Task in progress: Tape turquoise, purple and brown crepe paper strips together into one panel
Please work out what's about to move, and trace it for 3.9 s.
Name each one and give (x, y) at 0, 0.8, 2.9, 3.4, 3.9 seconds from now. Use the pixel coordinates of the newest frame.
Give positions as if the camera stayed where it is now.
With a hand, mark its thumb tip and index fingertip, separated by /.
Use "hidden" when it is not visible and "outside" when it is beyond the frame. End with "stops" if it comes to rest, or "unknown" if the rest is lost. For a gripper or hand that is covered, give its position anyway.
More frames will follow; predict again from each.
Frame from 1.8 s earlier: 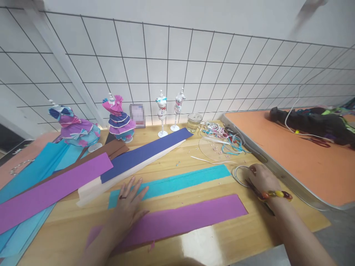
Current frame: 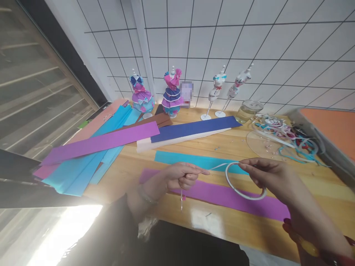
thin roll of white double-sided tape: (246, 181) (244, 187) (249, 177) (255, 174) (258, 175)
left hand: (200, 174)/(209, 176) (219, 169)/(223, 177) (200, 177)/(202, 183) (199, 170)/(203, 176) (201, 174)/(202, 180)

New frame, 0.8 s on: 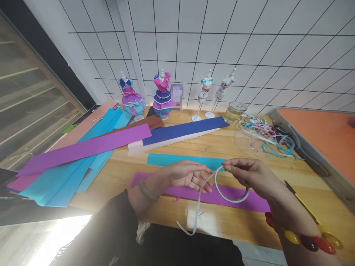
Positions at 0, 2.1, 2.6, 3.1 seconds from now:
thin roll of white double-sided tape: (232, 184) (236, 174) (241, 171) (244, 172)
left hand: (209, 168)/(213, 176) (192, 177)/(194, 183) (191, 171)/(195, 176) (193, 175)/(194, 180)

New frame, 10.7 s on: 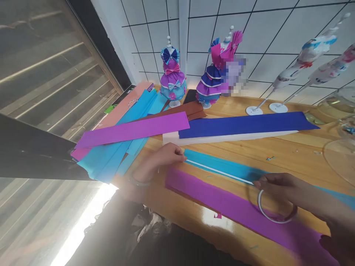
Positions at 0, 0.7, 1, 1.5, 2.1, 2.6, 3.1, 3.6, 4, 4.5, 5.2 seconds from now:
thin roll of white double-sided tape: (277, 205) (269, 200) stops
right hand: (254, 183)/(267, 195) (247, 179)/(257, 191) (245, 178)/(256, 191) (245, 179)/(255, 192) (243, 180)/(254, 190) stops

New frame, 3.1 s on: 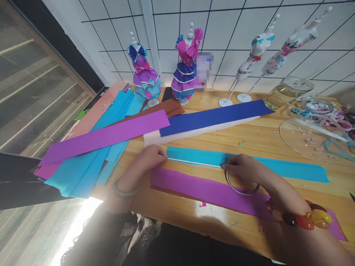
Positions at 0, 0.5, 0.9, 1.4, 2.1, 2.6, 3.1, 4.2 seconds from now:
left hand: (166, 158)/(162, 161) (166, 158)/(161, 161) (166, 158)/(162, 161) (165, 158)/(160, 162) (166, 158)/(161, 161) (167, 158)/(160, 160) (163, 153)/(162, 154) (218, 164)/(218, 164)
right hand: (223, 166)/(232, 172) (223, 166)/(233, 172) (223, 166)/(231, 172) (223, 167)/(232, 173) (224, 166)/(231, 172) (224, 166)/(231, 171) (225, 167)/(234, 172) (231, 167)/(242, 174)

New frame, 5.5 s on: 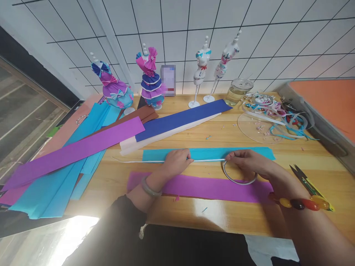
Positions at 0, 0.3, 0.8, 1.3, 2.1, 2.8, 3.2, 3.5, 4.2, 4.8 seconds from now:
right hand: (226, 160)/(226, 164) (228, 159)/(232, 165) (226, 159)/(232, 164) (224, 160)/(236, 164) (226, 160)/(235, 165) (227, 161)/(234, 165) (228, 159)/(234, 164) (227, 162)/(234, 165) (227, 161)/(238, 166) (226, 160)/(240, 166)

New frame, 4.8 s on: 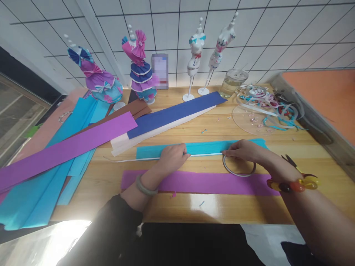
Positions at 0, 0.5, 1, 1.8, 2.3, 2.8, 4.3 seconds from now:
thin roll of white double-sided tape: (239, 162) (239, 162) (239, 162) (237, 163) (236, 162) (253, 163) (286, 162)
left hand: (188, 155)/(185, 155) (188, 155)/(185, 155) (188, 154)/(185, 154) (188, 157)/(187, 156) (220, 153)/(222, 151) (220, 152)/(222, 151) (226, 152)/(222, 151)
right hand: (222, 153)/(235, 158) (222, 153)/(234, 158) (223, 153)/(234, 159) (223, 152)/(228, 157) (222, 154)/(225, 154) (237, 150)/(248, 155) (267, 150)/(266, 154)

